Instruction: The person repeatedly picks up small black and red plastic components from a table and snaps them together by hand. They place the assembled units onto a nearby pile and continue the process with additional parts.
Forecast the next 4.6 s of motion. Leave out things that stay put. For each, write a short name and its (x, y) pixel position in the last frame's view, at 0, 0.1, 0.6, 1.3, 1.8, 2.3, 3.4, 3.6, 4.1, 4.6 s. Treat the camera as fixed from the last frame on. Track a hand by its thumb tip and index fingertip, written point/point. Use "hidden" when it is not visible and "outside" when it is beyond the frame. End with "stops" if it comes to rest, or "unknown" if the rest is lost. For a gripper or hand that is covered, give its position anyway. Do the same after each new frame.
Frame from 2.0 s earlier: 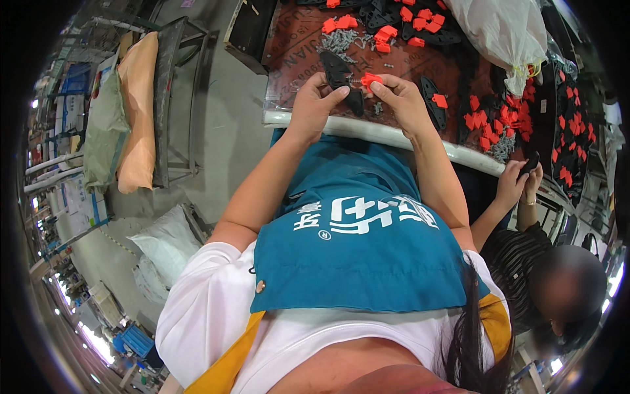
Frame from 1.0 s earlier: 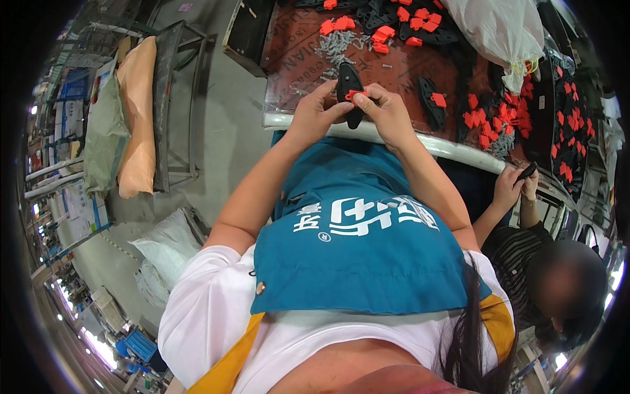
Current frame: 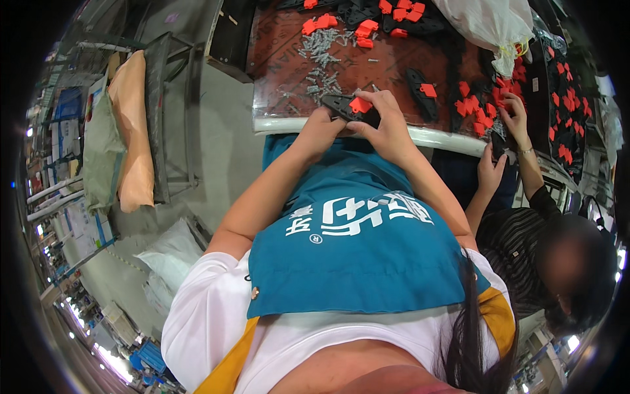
black plastic base: (349, 108) (377, 98) (457, 99) (455, 101) stops
red plastic clip: (360, 104) (384, 97) (465, 103) stops
black plastic base: hidden hidden hidden hidden (357, 66) (309, 98) (331, 91) (323, 89) (318, 85) (323, 80)
red plastic clip: (365, 42) (365, 42) (365, 42) (365, 42) (365, 42) (365, 42) (365, 42) (365, 42) (359, 55) (351, 71)
small metal spring: hidden hidden hidden hidden hidden hidden (338, 87) (329, 83) (328, 79) (336, 75)
left hand: (349, 116)/(356, 109) (351, 113)/(358, 108) (341, 104)/(347, 101) (322, 98)/(328, 96) (346, 81)/(348, 73) (307, 101)/(308, 93) (331, 101)/(323, 76) (325, 97)/(314, 79) (315, 87)/(311, 76) (320, 80)/(317, 74)
right hand: (353, 125)/(361, 96) (373, 111)/(386, 89) (453, 97)/(477, 97) (450, 55)/(471, 51) (358, 80)/(381, 37) (376, 87)/(375, 79) (341, 90)/(340, 88) (338, 79)/(338, 74) (354, 61)/(362, 57) (357, 72)/(359, 59)

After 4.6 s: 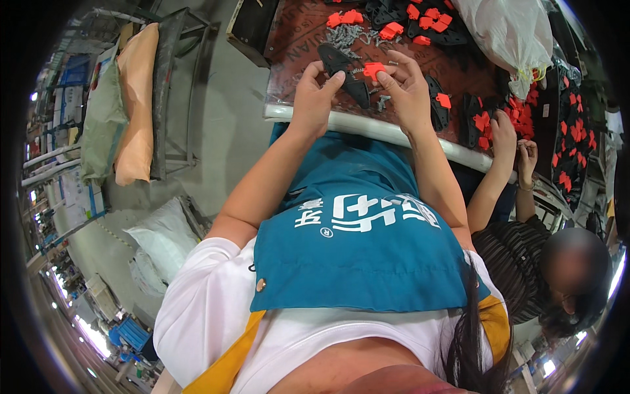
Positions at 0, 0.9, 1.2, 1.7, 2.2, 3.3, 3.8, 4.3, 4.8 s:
black plastic base: (344, 75) (350, 76) (347, 81) (353, 76) (410, 79) hidden hidden hidden hidden
red plastic clip: (373, 70) (369, 77) (367, 80) (364, 75) (415, 82) hidden hidden hidden hidden
black plastic base: hidden hidden hidden hidden hidden (370, 47) (311, 89) (327, 83) (352, 79)
left hand: (341, 75)/(338, 67) (349, 81)/(350, 67) (346, 82)/(348, 67) (352, 78)/(352, 69) (369, 88)/(362, 78) (342, 73)/(353, 72) (305, 84)/(310, 79) (325, 79)/(329, 74) (350, 74)/(356, 73)
right hand: (380, 72)/(382, 59) (371, 81)/(373, 74) (369, 84)/(371, 78) (362, 89)/(377, 66) (403, 93)/(423, 82) (366, 54)/(377, 41) (368, 77)/(364, 70) (368, 79)/(368, 74) (371, 77)/(369, 73)

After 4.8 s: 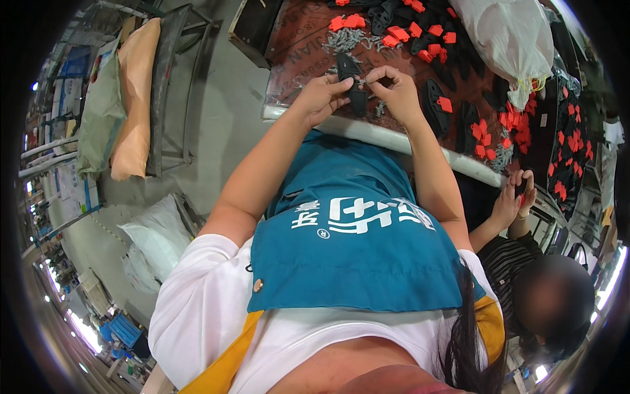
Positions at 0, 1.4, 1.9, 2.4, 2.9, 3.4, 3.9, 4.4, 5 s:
black plastic base: (351, 84) (358, 75) (330, 71) (343, 72) (354, 81) (358, 86) (369, 87) (441, 96) (436, 104)
red plastic clip: (390, 40) (390, 40) (392, 45) (375, 64) (372, 82) (374, 86) (381, 85) (449, 97) (445, 101)
small metal spring: (360, 81) (364, 73) (342, 69) (355, 68) hidden hidden hidden hidden hidden
left hand: (350, 79)/(356, 78) (358, 75)/(359, 71) (331, 68)/(333, 66) (345, 73)/(342, 65) (355, 86)/(358, 76) (357, 89)/(366, 76) (359, 80)/(373, 89) (359, 87)/(362, 81) (341, 84)/(348, 80)
right hand: (371, 82)/(368, 78) (367, 74)/(369, 71) (392, 49)/(395, 35) (372, 70)/(367, 74) (374, 84)/(373, 89) (377, 86)/(365, 83) (367, 101)/(389, 75) (431, 98)/(456, 94) (443, 78)/(450, 68)

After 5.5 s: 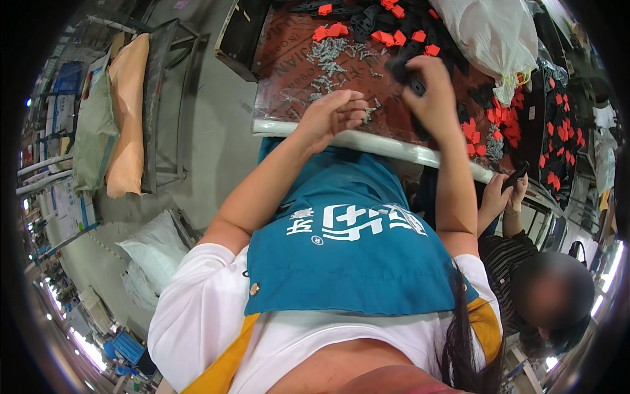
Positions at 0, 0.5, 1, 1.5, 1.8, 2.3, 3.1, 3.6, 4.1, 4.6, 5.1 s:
black plastic base: (407, 75) (304, 97) (321, 96) (329, 94) (317, 88) (318, 85) (325, 82) (332, 83) (333, 89) (331, 92) (336, 95)
red plastic clip: hidden (404, 69) (404, 69) (404, 69) (403, 67) (401, 63) (353, 72) (348, 78) (353, 87) (350, 90) (344, 95)
small metal spring: hidden hidden (338, 92) (337, 91) (327, 83) (329, 81) (337, 76) hidden hidden hidden hidden
left hand: (348, 94)/(359, 96) (296, 92)/(300, 93) (314, 94)/(314, 91) (326, 95)/(323, 88) (313, 85)/(310, 83) (315, 85)/(313, 82) (323, 82)/(320, 79) (331, 86)/(328, 76) (331, 92)/(332, 79) (331, 97)/(333, 84) (333, 92)/(340, 81)
right hand: (407, 87)/(412, 68) (366, 86)/(365, 74) (346, 94)/(347, 88) (341, 94)/(342, 90) (361, 64)/(365, 60) (396, 61)/(402, 52) (358, 70)/(358, 68) (353, 81)/(355, 77) (354, 94)/(358, 90) (353, 97)/(356, 93) (344, 102)/(352, 90)

